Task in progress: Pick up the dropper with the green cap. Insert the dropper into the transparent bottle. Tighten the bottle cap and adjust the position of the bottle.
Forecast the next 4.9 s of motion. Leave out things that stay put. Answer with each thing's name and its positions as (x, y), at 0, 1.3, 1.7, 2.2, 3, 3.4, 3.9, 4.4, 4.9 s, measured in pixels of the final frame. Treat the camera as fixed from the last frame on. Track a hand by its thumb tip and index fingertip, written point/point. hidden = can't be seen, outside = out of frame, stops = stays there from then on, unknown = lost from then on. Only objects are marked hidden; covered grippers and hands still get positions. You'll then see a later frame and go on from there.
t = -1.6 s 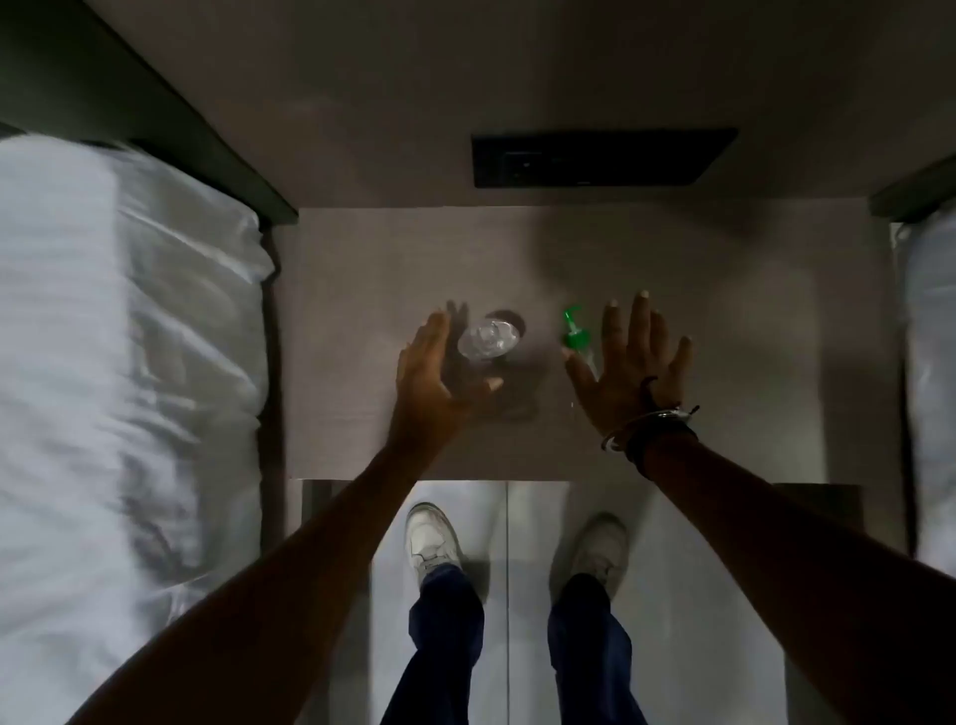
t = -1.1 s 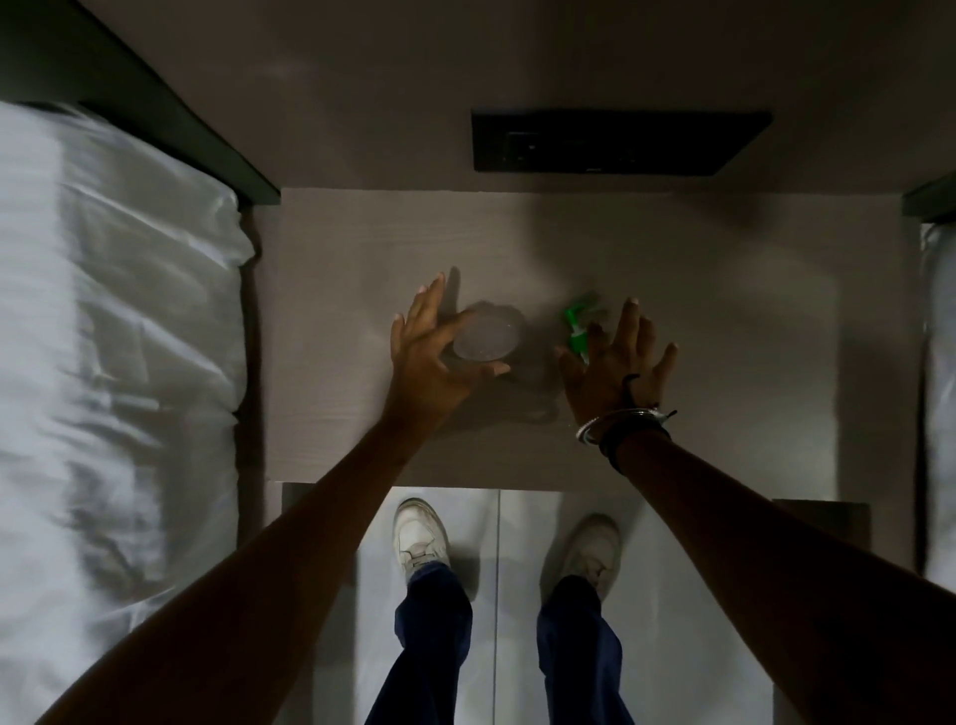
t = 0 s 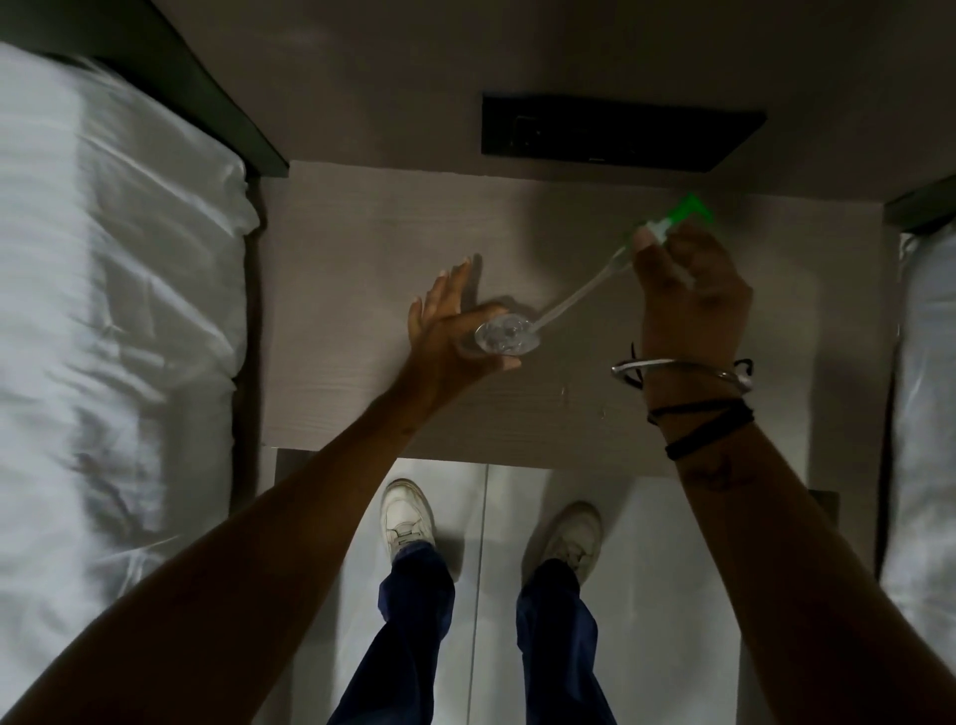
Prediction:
green pump cap with tube: (668, 226) (535, 340) stops
right hand: (639, 242)/(646, 248) (511, 353)/(554, 324) (496, 357)/(549, 334) (508, 354)/(540, 329) (493, 358)/(532, 304) (482, 357)/(538, 311) (480, 351)/(535, 300) (473, 349)/(537, 315) (480, 355)/(541, 304)

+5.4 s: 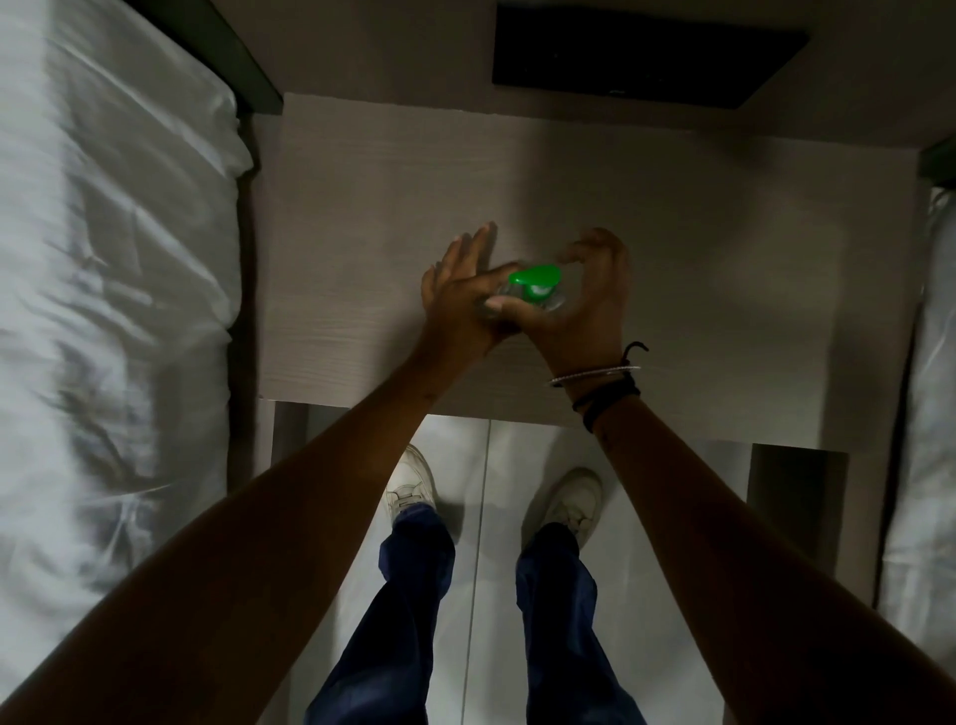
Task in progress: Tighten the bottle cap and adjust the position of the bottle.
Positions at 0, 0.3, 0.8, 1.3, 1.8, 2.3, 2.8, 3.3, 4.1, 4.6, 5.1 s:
green pump cap with tube: (538, 281) (542, 275) (545, 278) (548, 286) (545, 285) (544, 279) (548, 279) (547, 277) (540, 274) (549, 259) (550, 278)
left hand: (534, 314)/(516, 273) (534, 314)/(519, 268) (532, 313)/(523, 265) (534, 317)/(523, 268) (535, 319)/(526, 267) (537, 319)/(520, 277) (538, 314)/(527, 266) (531, 311)/(525, 260) (532, 315)/(524, 252) (533, 309)/(528, 259) (525, 317)/(512, 270)
right hand: (490, 296)/(553, 257) (504, 294)/(550, 275) (503, 294)/(561, 250) (507, 298)/(549, 276) (511, 294)/(550, 280) (504, 289)/(553, 276) (512, 289)/(542, 264) (527, 302)/(542, 262) (546, 285)/(519, 247) (526, 279)/(569, 250) (525, 258)/(565, 309)

